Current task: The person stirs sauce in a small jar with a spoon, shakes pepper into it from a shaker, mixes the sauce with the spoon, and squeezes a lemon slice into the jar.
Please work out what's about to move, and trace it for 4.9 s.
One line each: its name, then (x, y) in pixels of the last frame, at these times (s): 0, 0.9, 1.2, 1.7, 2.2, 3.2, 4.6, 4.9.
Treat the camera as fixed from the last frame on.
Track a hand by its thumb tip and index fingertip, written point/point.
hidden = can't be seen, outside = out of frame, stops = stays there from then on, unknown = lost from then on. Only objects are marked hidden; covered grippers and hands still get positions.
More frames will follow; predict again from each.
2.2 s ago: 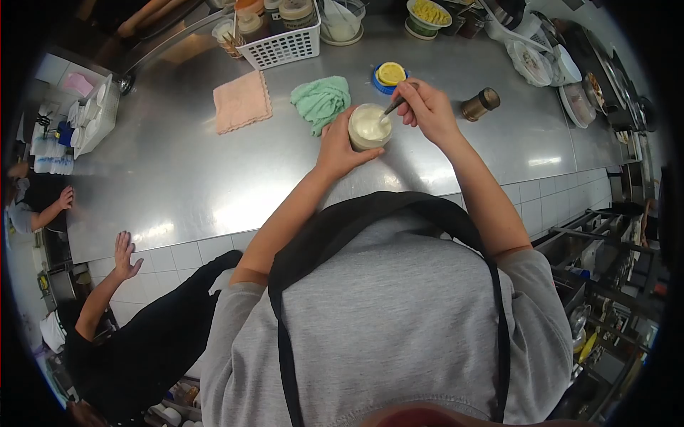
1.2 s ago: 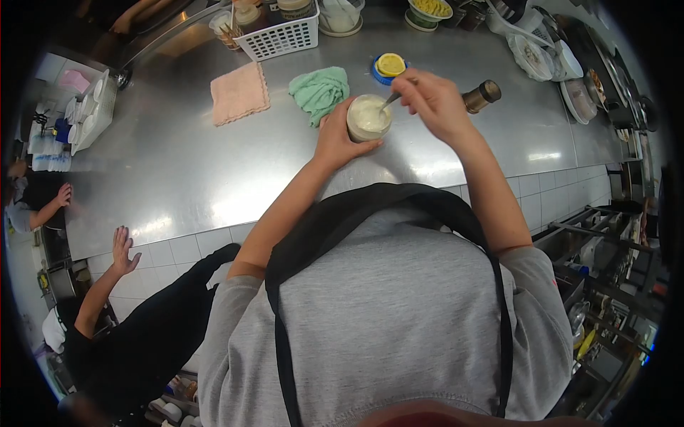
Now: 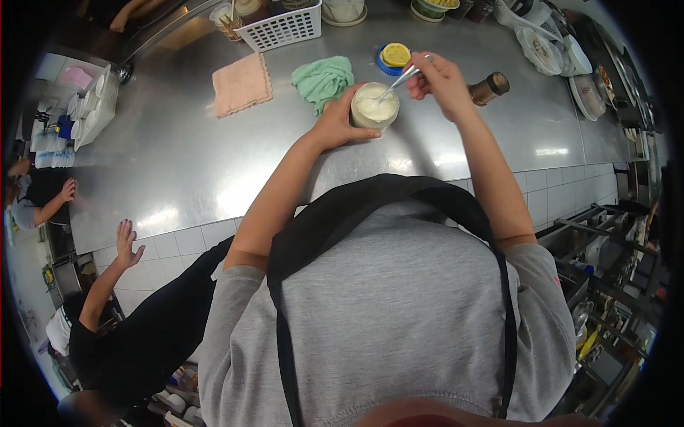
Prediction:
metal spoon: (398, 82) (401, 73) (399, 70) (398, 69) (407, 81) (411, 90) (420, 100) (412, 99)
right hand: (417, 53)/(406, 66) (407, 45)/(402, 62) (405, 39)/(402, 54) (397, 44)/(395, 59) (423, 55)/(413, 67) (424, 64)/(416, 79) (417, 87)/(416, 87) (398, 96)/(400, 95)

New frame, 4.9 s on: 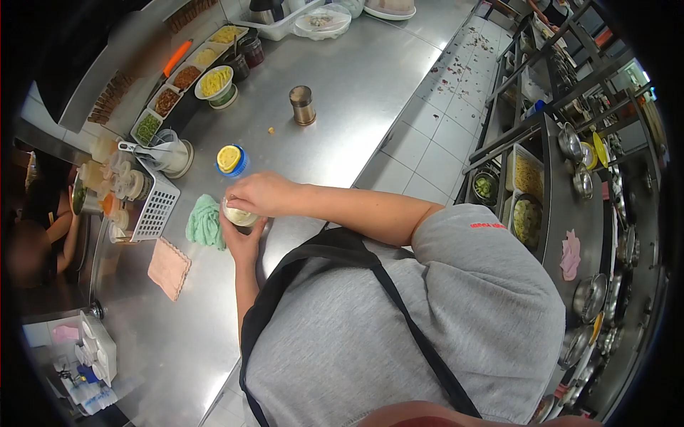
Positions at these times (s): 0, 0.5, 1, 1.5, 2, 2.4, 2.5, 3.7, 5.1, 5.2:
metal spoon: (236, 199) (232, 205) (230, 193) (235, 205) (231, 206) (227, 194) (229, 189) (231, 179) (230, 186) (234, 192)
left hand: (266, 218)/(228, 201) (264, 218)/(218, 203) (264, 219)/(216, 203) (267, 227)/(216, 214) (264, 224)/(217, 213) (266, 218)/(220, 203) (267, 218)/(220, 203) (267, 217)/(225, 202) stops
right hand: (229, 206)/(234, 200) (229, 202)/(231, 197) (226, 192)/(230, 186) (224, 201)/(231, 200) (220, 203)/(227, 200) (221, 192)/(224, 188) (220, 187)/(224, 183) (219, 170)/(229, 174) (219, 178)/(229, 177) (223, 181)/(231, 180)

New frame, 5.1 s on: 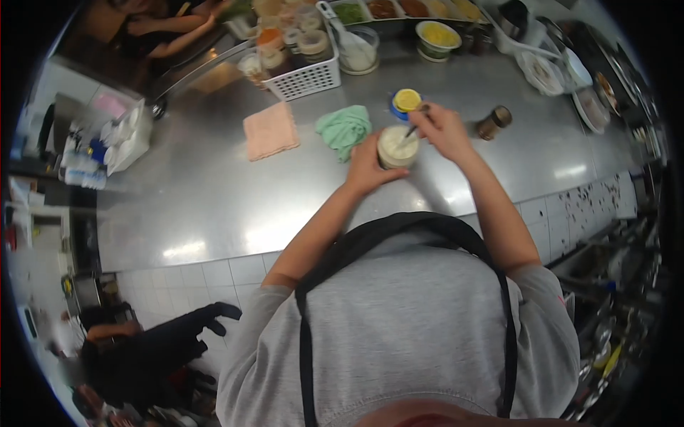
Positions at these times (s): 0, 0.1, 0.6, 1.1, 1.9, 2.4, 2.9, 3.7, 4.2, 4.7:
metal spoon: (413, 128) (409, 134) (418, 125) (431, 125) (426, 131) (422, 131) (424, 128) (417, 135) stops
right hand: (412, 114)/(416, 121) (410, 119)/(413, 124) (419, 112)/(421, 119) (439, 110)/(435, 117) (428, 121)/(426, 126) (428, 120)/(425, 124) (433, 115)/(431, 120) (416, 123)/(417, 128) stops

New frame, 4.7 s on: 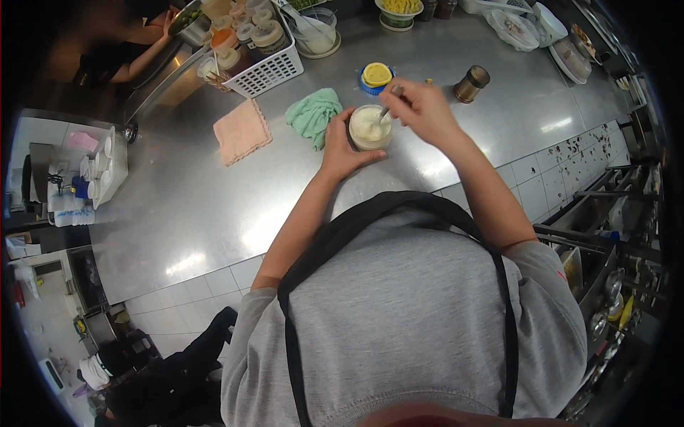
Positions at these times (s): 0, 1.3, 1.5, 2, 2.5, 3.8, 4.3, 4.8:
metal spoon: (385, 110) (375, 120) (387, 99) (374, 107) (370, 120) (369, 123) (376, 127) (380, 124)
right hand: (382, 97)/(385, 101) (374, 107)/(377, 111) (382, 89)/(388, 94) (377, 91)/(382, 98) (367, 110)/(374, 109) (365, 115)/(373, 117) (376, 119)/(383, 123) (381, 121)/(385, 120)

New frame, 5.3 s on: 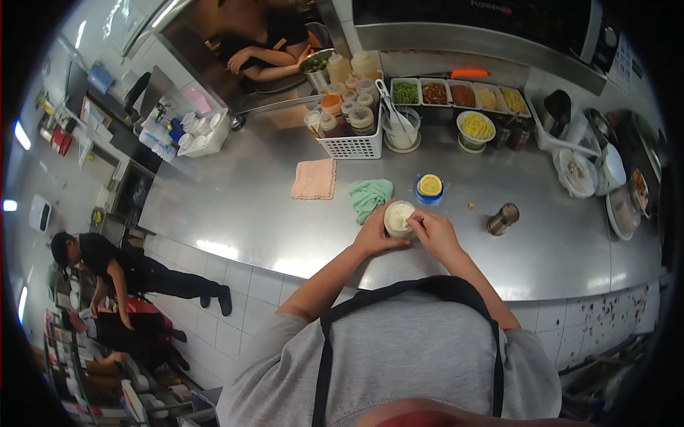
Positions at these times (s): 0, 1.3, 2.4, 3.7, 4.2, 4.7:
metal spoon: (408, 222) (389, 208) (396, 211) (400, 189) (394, 200) (391, 203)
left hand: (407, 244)/(395, 199) (393, 245)/(389, 196) (394, 242)/(380, 196) (386, 238)/(387, 191) (402, 235)/(372, 184) (396, 236)/(371, 184)
right hand: (409, 222)/(413, 221) (388, 202)/(394, 204) (397, 199)/(401, 207) (392, 180)/(403, 186) (389, 190)/(397, 193) (384, 195)/(394, 198)

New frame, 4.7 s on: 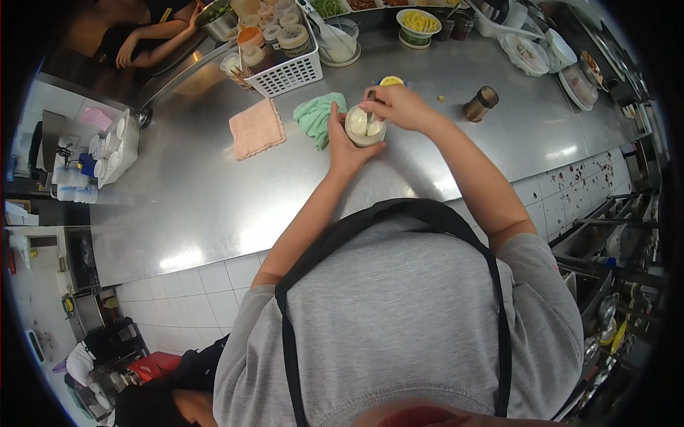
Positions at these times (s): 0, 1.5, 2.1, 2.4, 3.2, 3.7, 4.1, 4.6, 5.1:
metal spoon: (369, 113) (370, 107) (368, 103) (366, 88) (367, 107) (369, 94) (372, 90) (364, 112) (367, 103)
right hand: (360, 105)/(368, 107) (360, 97)/(369, 100) (357, 89)/(370, 93) (353, 80)/(367, 83) (356, 92)/(367, 98) (354, 82)/(369, 88) (357, 82)/(371, 86) (351, 102)/(364, 103) (354, 93)/(365, 93)

